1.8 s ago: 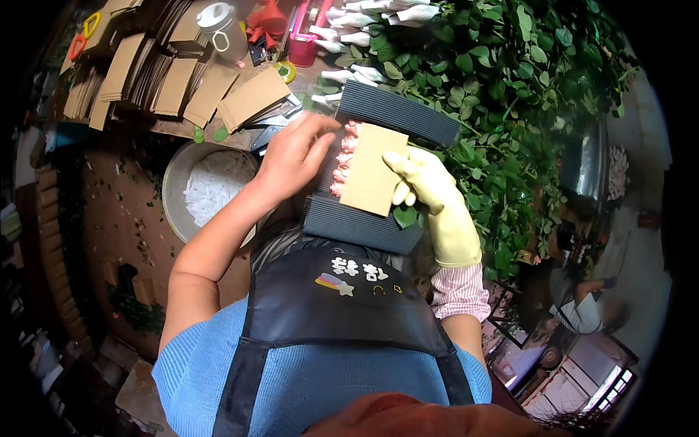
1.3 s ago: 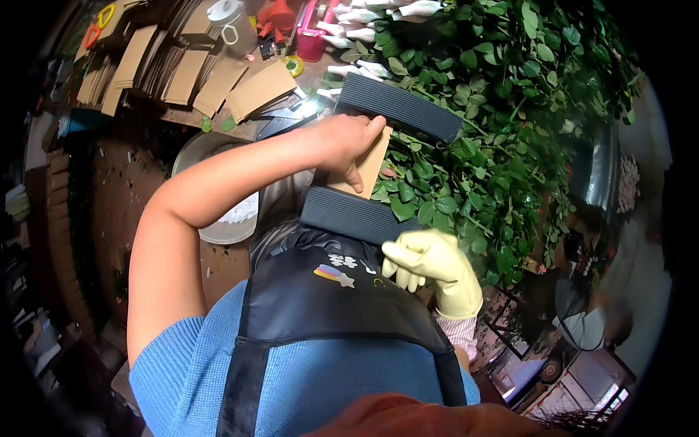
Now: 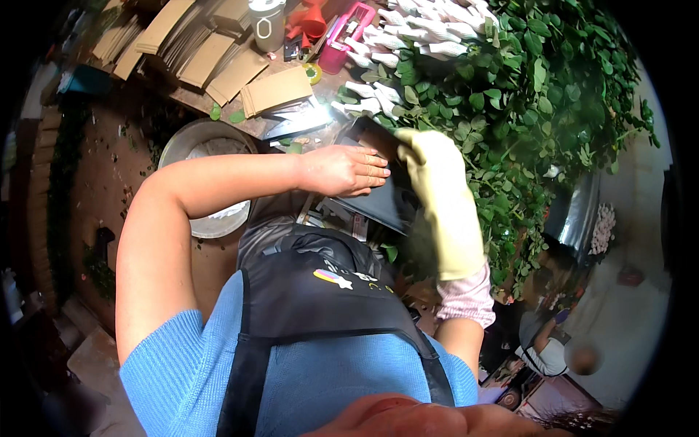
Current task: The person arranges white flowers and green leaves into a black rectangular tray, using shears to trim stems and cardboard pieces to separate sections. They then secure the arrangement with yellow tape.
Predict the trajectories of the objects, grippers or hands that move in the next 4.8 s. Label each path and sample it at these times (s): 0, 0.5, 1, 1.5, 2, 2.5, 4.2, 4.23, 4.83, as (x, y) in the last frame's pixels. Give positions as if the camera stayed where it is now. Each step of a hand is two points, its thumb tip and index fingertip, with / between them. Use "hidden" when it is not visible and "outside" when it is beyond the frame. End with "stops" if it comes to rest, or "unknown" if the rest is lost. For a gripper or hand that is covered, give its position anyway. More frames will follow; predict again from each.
rose bouquet in black corrugated wrap: (380, 177) (371, 173) (367, 169) (366, 169) (356, 170) (358, 168) (396, 182) (395, 182) hidden
black and silver stapler: (297, 122) (301, 120) (315, 132) (326, 160) hidden hidden hidden hidden hidden
black stapler: hidden hidden hidden hidden hidden hidden (447, 229) (439, 230) (411, 225)
left hand: (367, 190)/(380, 180) (299, 137)/(295, 123) (301, 159)/(303, 140) (298, 175)/(308, 158) (293, 174)/(293, 166) (305, 151)/(308, 147) (370, 212)/(404, 176) (369, 211)/(402, 177) unknown
right hand: (400, 149)/(405, 138) (384, 174)/(386, 165) (387, 175)/(386, 160) (389, 175)/(387, 159) (386, 170)/(386, 162) (388, 169)/(387, 163) (418, 241)/(433, 223) (413, 249)/(428, 226) (404, 245)/(424, 221)

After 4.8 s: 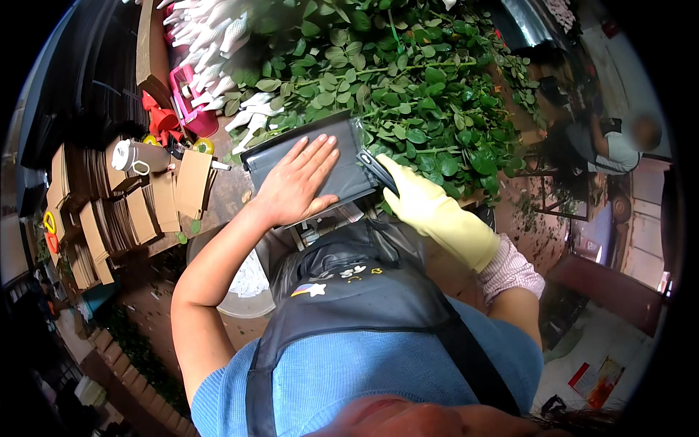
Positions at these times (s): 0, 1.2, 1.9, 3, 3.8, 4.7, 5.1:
right hand: (388, 194)/(385, 157) (317, 199)/(301, 171) (323, 190)/(307, 165) (294, 178)/(272, 150) (193, 161)/(186, 168) (215, 221)/(211, 223) (363, 203)/(336, 218)

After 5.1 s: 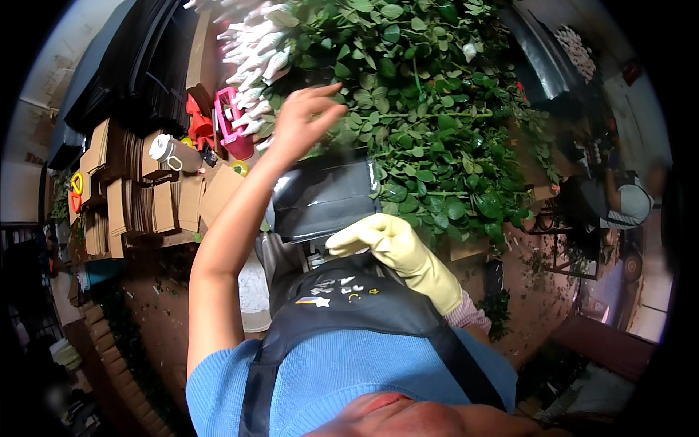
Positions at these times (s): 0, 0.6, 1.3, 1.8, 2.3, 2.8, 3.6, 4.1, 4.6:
rose bouquet in black corrugated wrap: (323, 197) (323, 197) (323, 197) (323, 197) (323, 197) (335, 185) (462, 281) (445, 234) (443, 255)
leafy rose stem with white bud sleeve: hidden hidden hidden hidden hidden hidden (497, 232) (494, 189) (471, 203)
left hand: (340, 111)/(338, 104) (367, 129)/(374, 112) (233, 210)/(230, 202) (257, 238)/(271, 246) (279, 238)/(293, 244) (263, 174)/(286, 168) (390, 308)/(436, 250) (422, 108)/(464, 172) (447, 196)/(449, 188)
right hand: (364, 230)/(339, 241) (374, 240)/(364, 249) (404, 185)/(385, 168) (268, 159)/(267, 161) (263, 250)/(275, 241) (274, 300)/(296, 284) (481, 247)/(468, 225) (501, 259)/(492, 243) (482, 273)/(480, 265)

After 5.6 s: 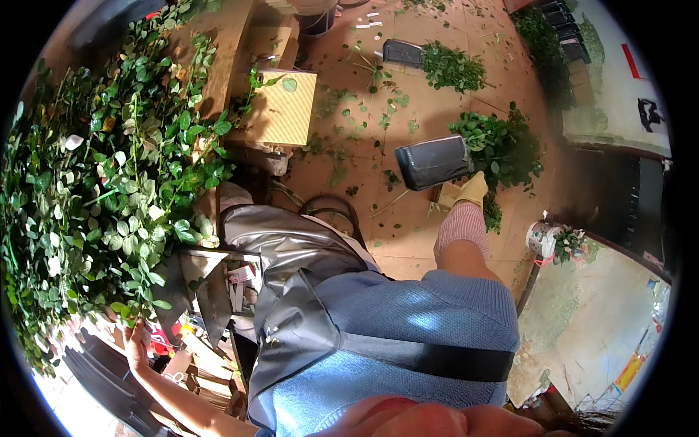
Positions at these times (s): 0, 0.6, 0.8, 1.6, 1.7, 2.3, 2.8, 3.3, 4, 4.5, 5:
leafy rose stem with white bud sleeve: (142, 235) (139, 223) (144, 206) hidden hidden hidden hidden hidden hidden hidden hidden
left hand: (137, 320)/(137, 313) (106, 334)/(105, 323) (122, 327)/(117, 319) (184, 333)/(176, 332) (188, 332)/(179, 332) (178, 340)/(176, 338) (152, 313)/(148, 313) (159, 316)/(150, 315) (161, 338)/(161, 336) (209, 337)/(205, 334) (199, 343)/(195, 339)
right hand: (480, 173)/(475, 173) (314, 203)/(308, 195) (328, 201)/(322, 191) (135, 154)/(150, 138) (133, 142)/(151, 124) (173, 302)/(173, 298) (222, 332)/(210, 331) (222, 334)/(209, 336) (188, 340)/(168, 331) (223, 339)/(193, 343) (206, 275)/(190, 258)

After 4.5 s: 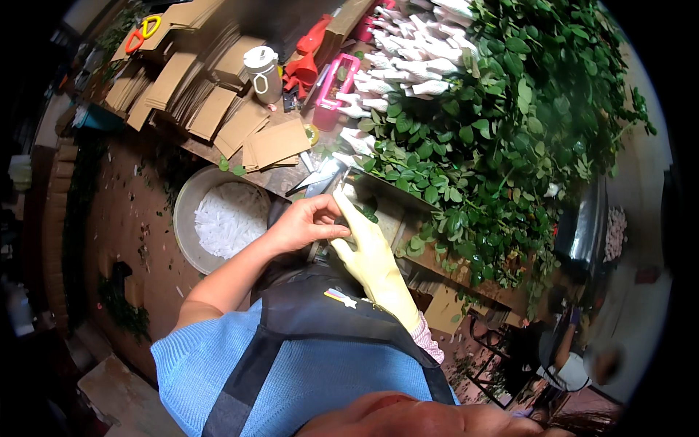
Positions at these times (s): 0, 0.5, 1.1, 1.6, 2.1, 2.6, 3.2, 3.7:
yellow tape roll: (311, 134) (311, 134) (311, 134) (322, 132) (373, 228) (393, 227) (407, 251) (395, 224)
black tape dispenser hub: hidden (428, 299) hidden hidden hidden hidden (424, 244) (435, 263)
left hand: (346, 231)/(345, 218) (334, 197)/(332, 181) (319, 156)/(319, 149) (323, 142)/(324, 116) (363, 227)/(374, 190) (373, 226)/(389, 197) (398, 241)/(404, 250) (387, 228)/(386, 219)
right hand: (332, 242)/(341, 195) (425, 301)/(434, 277) (355, 240)/(355, 213) (352, 238)/(354, 207) (413, 243)/(435, 203) (422, 255)/(440, 214) (420, 246)/(420, 209) (422, 269)/(433, 229)

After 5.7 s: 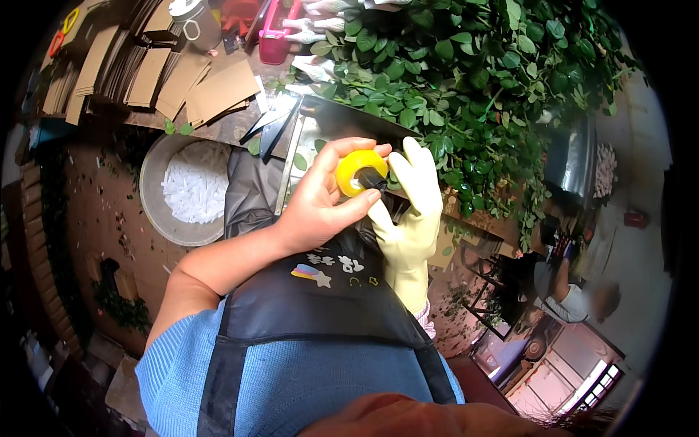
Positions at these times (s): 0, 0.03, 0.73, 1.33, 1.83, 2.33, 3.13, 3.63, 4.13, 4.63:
yellow tape roll: (362, 174) (361, 175) (363, 178) (363, 172) (369, 179) (355, 165) (366, 180) (378, 183) (360, 197) (365, 202)
black tape dispenser hub: (371, 179) (372, 179) (370, 183) (369, 176) (381, 184) (362, 168) (364, 176) (364, 196) stops
left hand: (374, 195)/(374, 143) (374, 196)/(375, 143) (372, 195)/(375, 147) (366, 180)/(372, 142) (352, 170)/(370, 144) (371, 185)/(358, 125) (352, 168)/(369, 157) (355, 206)/(372, 178) (348, 207)/(356, 188) (342, 216)/(345, 205)
right hand: (365, 196)/(389, 154) (367, 197)/(391, 156) (364, 199)/(382, 172) (359, 192)/(377, 157) (365, 192)/(386, 153) (372, 184)/(377, 147) (354, 197)/(386, 145) (379, 192)/(393, 145) (368, 207)/(370, 180) (378, 226)/(368, 197)

